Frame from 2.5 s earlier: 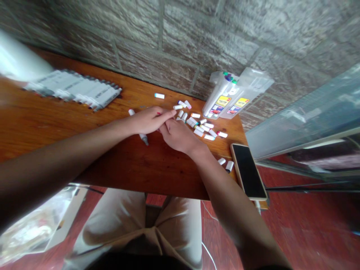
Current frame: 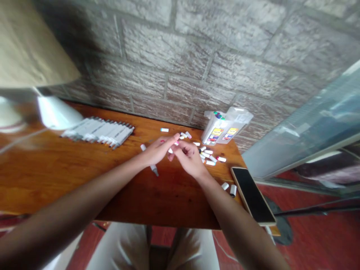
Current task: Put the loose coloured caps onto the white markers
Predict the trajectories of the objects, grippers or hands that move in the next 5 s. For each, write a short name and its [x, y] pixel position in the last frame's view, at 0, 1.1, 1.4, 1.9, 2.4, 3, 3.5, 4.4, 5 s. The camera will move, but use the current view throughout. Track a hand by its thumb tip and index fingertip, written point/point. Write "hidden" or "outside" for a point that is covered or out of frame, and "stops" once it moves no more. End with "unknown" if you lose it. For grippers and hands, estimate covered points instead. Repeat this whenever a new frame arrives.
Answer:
white marker cap with pink end: [175, 145] [183, 151] [181, 149] [181, 147] stops
left hand: [181, 135]/[174, 157] [184, 148]/[174, 158] [183, 148]/[174, 158] [181, 152]/[183, 155] [179, 153]/[181, 158] [180, 153]/[184, 155] [180, 152]/[183, 155] [180, 152]/[180, 159] [179, 152]/[173, 161]
right hand: [171, 146]/[171, 157] [179, 136]/[176, 155] [178, 136]/[177, 156] [170, 148]/[176, 157] [174, 147]/[179, 157] [172, 148]/[173, 156] [173, 148]/[175, 156] [171, 147]/[174, 156] [172, 148]/[176, 160]

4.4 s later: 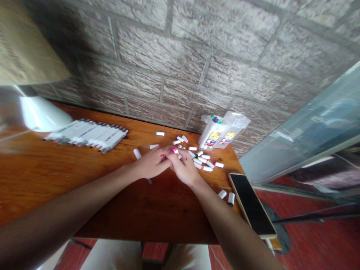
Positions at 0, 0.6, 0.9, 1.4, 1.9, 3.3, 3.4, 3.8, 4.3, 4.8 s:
left hand: [174, 157]/[174, 164] [174, 157]/[168, 166] [174, 157]/[167, 166] [174, 159]/[171, 167] [173, 160]/[169, 168] [175, 159]/[170, 166] [174, 159]/[170, 168] [175, 160]/[168, 170] [175, 160]/[174, 167] [175, 161]/[175, 166]
right hand: [165, 152]/[167, 161] [166, 153]/[170, 166] [166, 153]/[168, 166] [165, 155]/[173, 169] [165, 155]/[174, 170] [167, 150]/[168, 168] [165, 152]/[170, 169] [163, 153]/[172, 170] stops

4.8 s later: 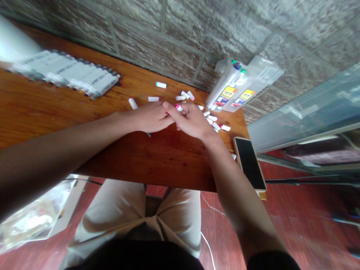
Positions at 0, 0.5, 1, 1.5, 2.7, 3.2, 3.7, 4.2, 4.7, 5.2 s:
right hand: [163, 103]/[174, 127] [162, 102]/[176, 125] [163, 102]/[176, 125] [162, 102]/[176, 125] [164, 104]/[182, 124] [163, 105]/[184, 123] [164, 105]/[183, 123] [163, 106]/[182, 123] stops

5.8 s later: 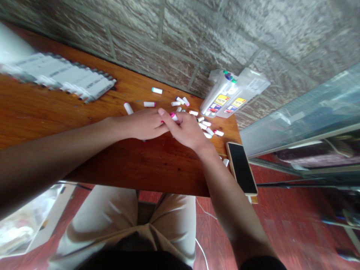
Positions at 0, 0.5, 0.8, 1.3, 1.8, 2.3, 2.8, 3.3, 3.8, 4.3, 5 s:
white marker cap with pink end: [174, 117] [175, 116] [175, 116] [172, 118] [172, 118] [172, 118] [169, 124] [169, 123] [180, 111] [187, 110] [188, 113]
left hand: [173, 123]/[176, 125] [171, 123]/[172, 126] [172, 122]/[172, 126] [170, 123]/[171, 126] [168, 124]/[169, 128] [168, 125]/[167, 129] [171, 135]/[157, 126] [169, 136]/[164, 128] [179, 126]/[178, 127] [182, 122]/[170, 124] [183, 119]/[168, 124]
right hand: [158, 111]/[174, 132] [160, 110]/[172, 130] [159, 110]/[172, 130] [156, 109]/[167, 130] [156, 110]/[168, 132] [156, 112]/[170, 133] [154, 124]/[162, 138] [155, 123]/[162, 135] [171, 101]/[176, 126] [190, 87]/[173, 121] [190, 91]/[170, 122]

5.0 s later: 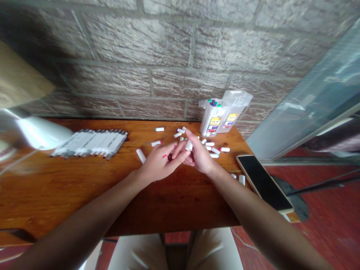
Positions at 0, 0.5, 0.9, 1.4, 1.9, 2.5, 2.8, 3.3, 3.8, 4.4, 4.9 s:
white marker cap with pink end: [189, 146] [188, 144] [188, 146] [188, 142] [183, 145] [178, 150] [177, 153] [174, 156] stops
left hand: [187, 151]/[175, 159] [187, 151]/[176, 158] [186, 152]/[175, 158] [183, 153]/[172, 159] [181, 153]/[172, 160] [177, 156]/[179, 158] [175, 157]/[176, 161] [176, 159]/[177, 160] stops
right hand: [186, 129]/[177, 157] [185, 129]/[171, 154] [183, 130]/[173, 158] [175, 137]/[174, 161] [172, 143]/[174, 161] [166, 152]/[186, 165] [163, 156]/[179, 167] [162, 161]/[172, 162] stops

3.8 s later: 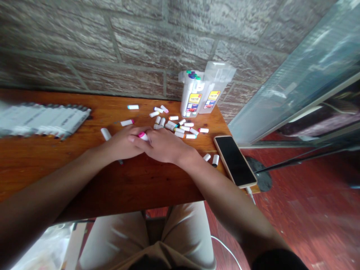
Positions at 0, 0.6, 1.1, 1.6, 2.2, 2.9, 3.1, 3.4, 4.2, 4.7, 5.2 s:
white marker cap with pink end: [143, 137] [142, 138] [143, 138] [144, 138] [138, 139] [152, 132] [155, 131] [155, 131] [153, 131] [151, 135] [149, 139]
left hand: [149, 141]/[152, 141] [149, 143]/[151, 141] [150, 142]/[152, 140] [150, 142]/[153, 139] [148, 145]/[152, 136] [160, 140]/[161, 150] [161, 138]/[160, 150] [161, 141]/[162, 149] [160, 143]/[163, 151] [160, 143]/[161, 151] [157, 144]/[160, 151]
right hand: [122, 142]/[144, 144] [122, 144]/[142, 145] [123, 143]/[142, 147] [122, 145]/[141, 146] [120, 137]/[141, 149] [141, 116]/[140, 149] [146, 116]/[143, 150] [145, 116]/[146, 148] [141, 121]/[148, 147] [138, 121]/[147, 147] [136, 124]/[151, 150]

